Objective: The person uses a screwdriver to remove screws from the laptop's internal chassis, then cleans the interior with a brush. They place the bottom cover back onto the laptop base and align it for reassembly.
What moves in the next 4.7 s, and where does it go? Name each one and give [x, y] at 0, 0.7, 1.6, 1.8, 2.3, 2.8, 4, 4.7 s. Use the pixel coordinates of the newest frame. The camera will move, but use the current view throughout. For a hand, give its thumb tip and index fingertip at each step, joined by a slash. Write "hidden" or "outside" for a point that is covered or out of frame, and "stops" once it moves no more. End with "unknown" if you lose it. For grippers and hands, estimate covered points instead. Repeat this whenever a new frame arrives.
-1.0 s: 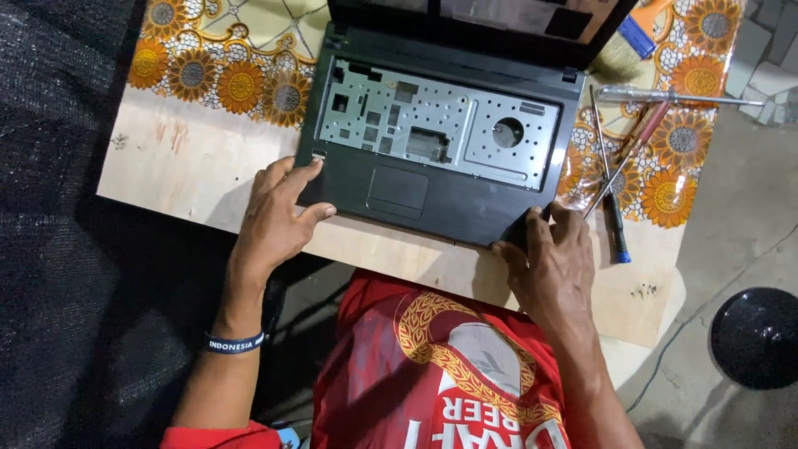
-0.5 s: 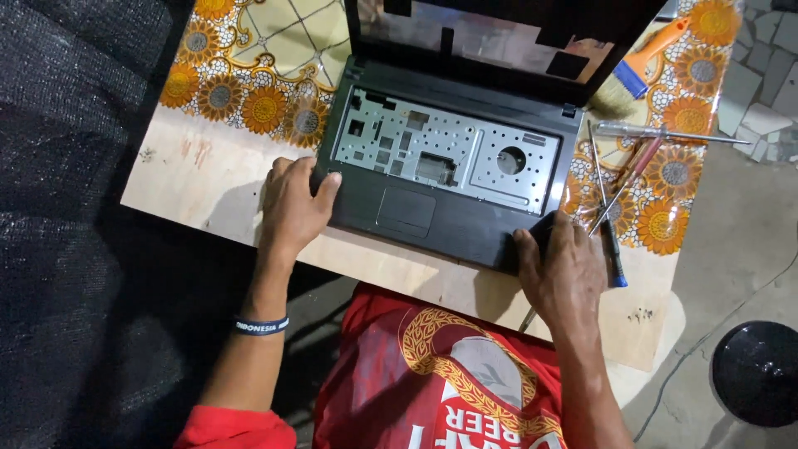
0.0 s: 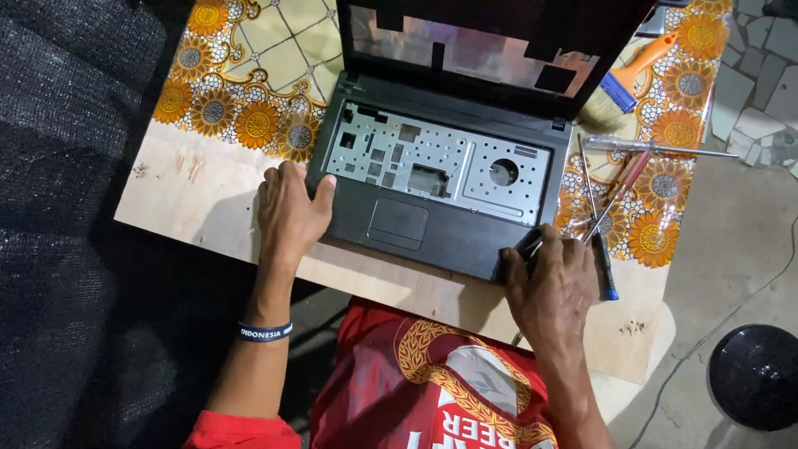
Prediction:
black open laptop: [459, 62] [404, 88] [396, 84] [393, 91] [384, 101] [381, 120] [398, 98] [395, 83]
black laptop palmrest cover with metal plate: [431, 177] [411, 217] [404, 225] [402, 229] [402, 237] [405, 244] [405, 225] [411, 220]
left hand: [329, 178]/[304, 181] [303, 226]/[279, 249] [266, 138]/[289, 145] [266, 147]/[281, 165] [279, 146]/[292, 165] [290, 154]/[289, 155] [316, 139]/[305, 134] [281, 121]/[282, 146]
right hand: [511, 254]/[547, 230] [502, 267]/[530, 241] [513, 116]/[515, 113] [505, 120]/[509, 115] [494, 123]/[499, 129] [513, 139]/[514, 140] [509, 183]/[526, 181] [518, 199]/[528, 203]

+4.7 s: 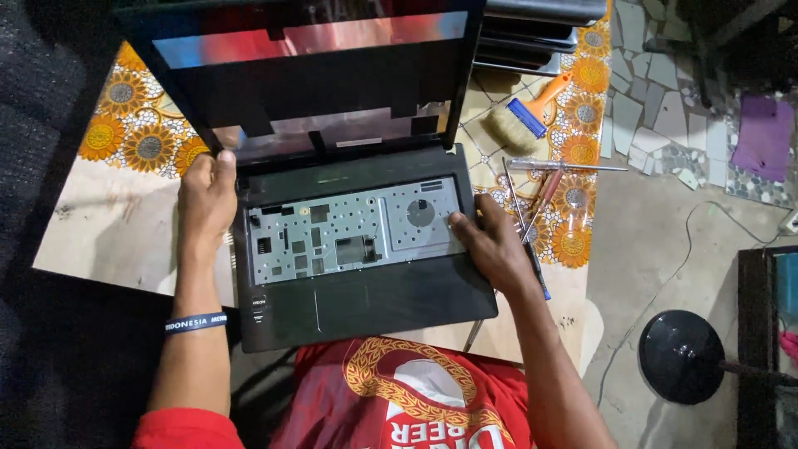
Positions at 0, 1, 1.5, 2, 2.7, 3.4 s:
black laptop palmrest cover with metal plate: [359, 244] [358, 264] [361, 289] [362, 274] [357, 251] [359, 243]
left hand: [222, 156]/[224, 180] [241, 217]/[223, 194] [245, 247]/[232, 227] [242, 237]/[242, 233] [241, 211]/[228, 198] [248, 210]/[232, 195]
right hand: [454, 218]/[463, 220] [464, 216]/[469, 205] [466, 244]/[473, 234] [459, 230]/[470, 203] [453, 210]/[466, 187] [453, 200]/[459, 183]

